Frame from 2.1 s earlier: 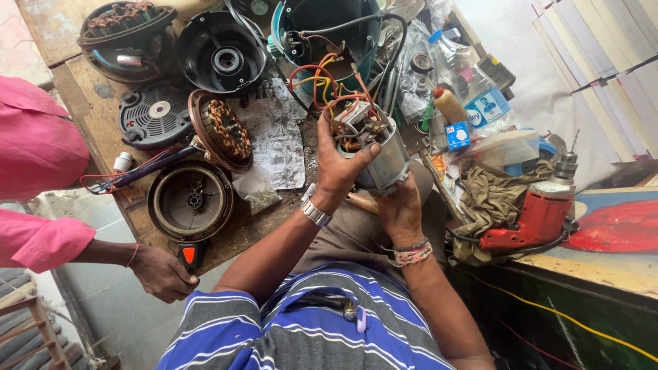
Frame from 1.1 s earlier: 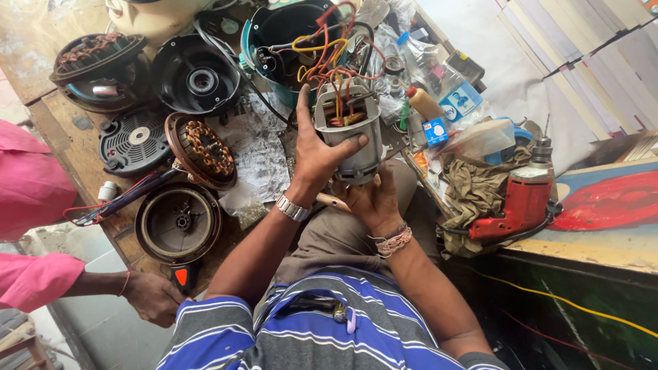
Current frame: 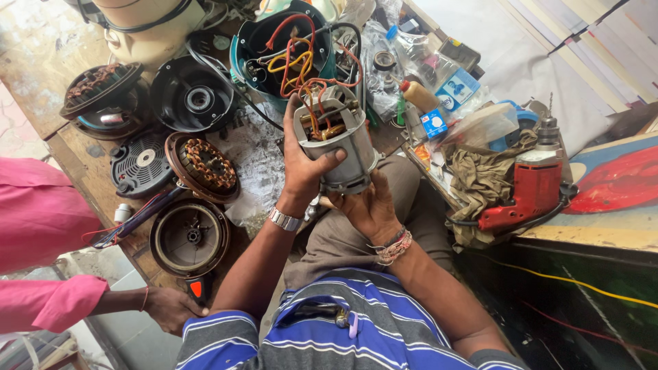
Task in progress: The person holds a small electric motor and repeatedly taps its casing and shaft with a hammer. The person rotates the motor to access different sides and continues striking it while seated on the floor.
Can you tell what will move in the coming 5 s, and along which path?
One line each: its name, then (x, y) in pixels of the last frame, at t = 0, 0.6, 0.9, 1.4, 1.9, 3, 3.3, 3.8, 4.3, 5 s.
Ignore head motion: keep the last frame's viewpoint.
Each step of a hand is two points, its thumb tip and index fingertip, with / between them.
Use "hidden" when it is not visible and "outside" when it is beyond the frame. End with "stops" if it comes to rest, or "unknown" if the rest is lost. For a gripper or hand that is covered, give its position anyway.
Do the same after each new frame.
small grey electric motor with coloured wires: (336, 141) (337, 140) (336, 140) (327, 138) (328, 136) (332, 139) (333, 141) (331, 142) (268, 133) (305, 154)
ball-peen hammer with wooden handle: (325, 202) (325, 202) (325, 202) (325, 202) (325, 202) (325, 202) (325, 202) (325, 202) (348, 195) (398, 145)
left hand: (342, 153)/(296, 93) (339, 154)/(299, 94) (340, 154)/(302, 95) (328, 146)/(295, 100) (330, 145)/(294, 100) (336, 149)/(296, 100) (335, 150)/(297, 101) (333, 151)/(295, 101) (281, 146)/(223, 105) (317, 161)/(272, 118)
right hand: (378, 168)/(348, 156) (380, 165)/(345, 158) (381, 163)/(341, 160) (378, 156)/(341, 154) (377, 156)/(335, 155) (377, 160)/(334, 160) (375, 164)/(338, 158) (374, 164)/(338, 157) (344, 207)/(342, 186) (400, 153)/(405, 145)

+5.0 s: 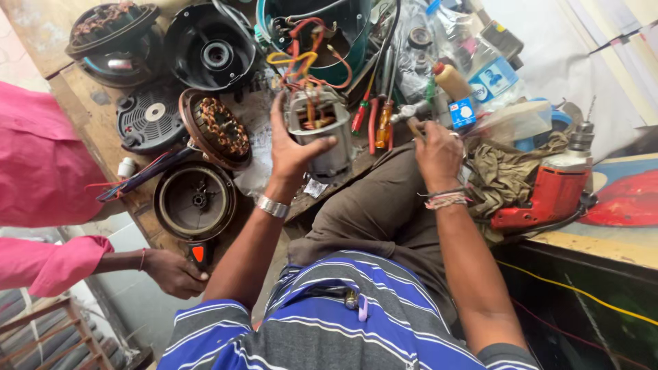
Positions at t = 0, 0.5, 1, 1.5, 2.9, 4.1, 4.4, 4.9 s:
small grey electric motor with coloured wires: (320, 134) (340, 132) (321, 127) (331, 132) (328, 134) (334, 131) stops
ball-peen hammer with wooden handle: (418, 129) (423, 131) (423, 131) (423, 131) (373, 123) (390, 84) (406, 78) (387, 131)
left hand: (332, 143)/(286, 91) (350, 141)/(305, 86) (326, 127)/(284, 106) (323, 144)/(283, 107) (328, 157)/(314, 80) (331, 160)/(327, 87) (330, 163)/(330, 87) (333, 160)/(334, 84)
right hand: (418, 137)/(425, 129) (387, 144)/(389, 133) (344, 170)/(355, 135) (350, 153)/(366, 133) (377, 121)/(371, 101) (393, 113)/(399, 96) (406, 111)/(414, 93) (392, 138)/(389, 120)

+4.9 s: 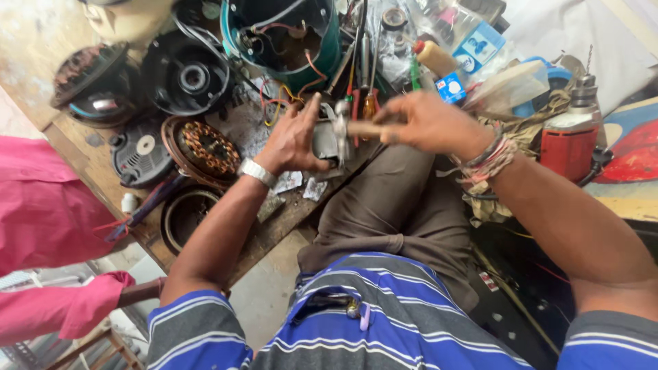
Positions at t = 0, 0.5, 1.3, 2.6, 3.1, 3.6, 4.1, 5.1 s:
small grey electric motor with coloured wires: (325, 139) (324, 145) (324, 147) (326, 151) (322, 142) (326, 148) (320, 160) (317, 133)
ball-peen hammer with wooden handle: (372, 129) (383, 95) (354, 96) (379, 137) (388, 116) (402, 104) (407, 113) (398, 104)
left hand: (325, 166)/(315, 89) (322, 172)/(307, 97) (321, 180)/(304, 107) (321, 178)/(307, 105) (332, 159)/(279, 113) (328, 168)/(286, 123) (317, 121)/(293, 138) (331, 159)/(292, 98)
right hand: (378, 136)/(373, 118) (399, 108)/(394, 87) (369, 124)/(365, 105) (385, 139)/(380, 126) (397, 129)/(400, 109) (394, 117)/(404, 102) (332, 196)/(351, 145) (401, 122)/(405, 100)

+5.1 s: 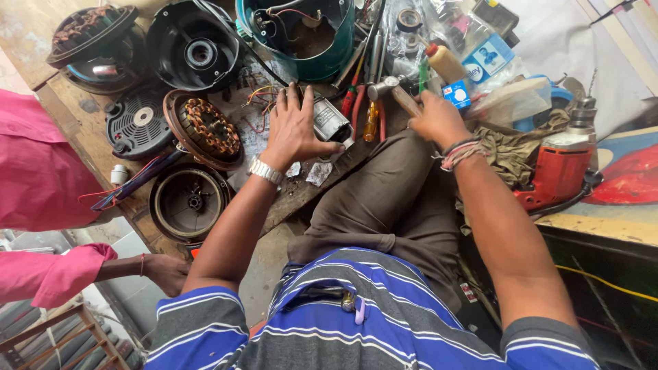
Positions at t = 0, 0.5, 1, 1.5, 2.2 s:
small grey electric motor with coloured wires: (327, 122) (328, 125) (325, 129) (323, 131) (325, 136)
ball-peen hammer with wooden handle: (408, 104) (387, 86) (376, 97) (383, 93) (374, 118)
left hand: (338, 150)/(306, 85) (333, 143)/(319, 76) (323, 154)/(315, 78) (322, 159)/(318, 82) (321, 162)/(317, 84)
right hand: (409, 121)/(416, 101) (399, 103)/(392, 74) (386, 113)/(386, 86) (388, 125)/(392, 106) (388, 127)/(391, 111)

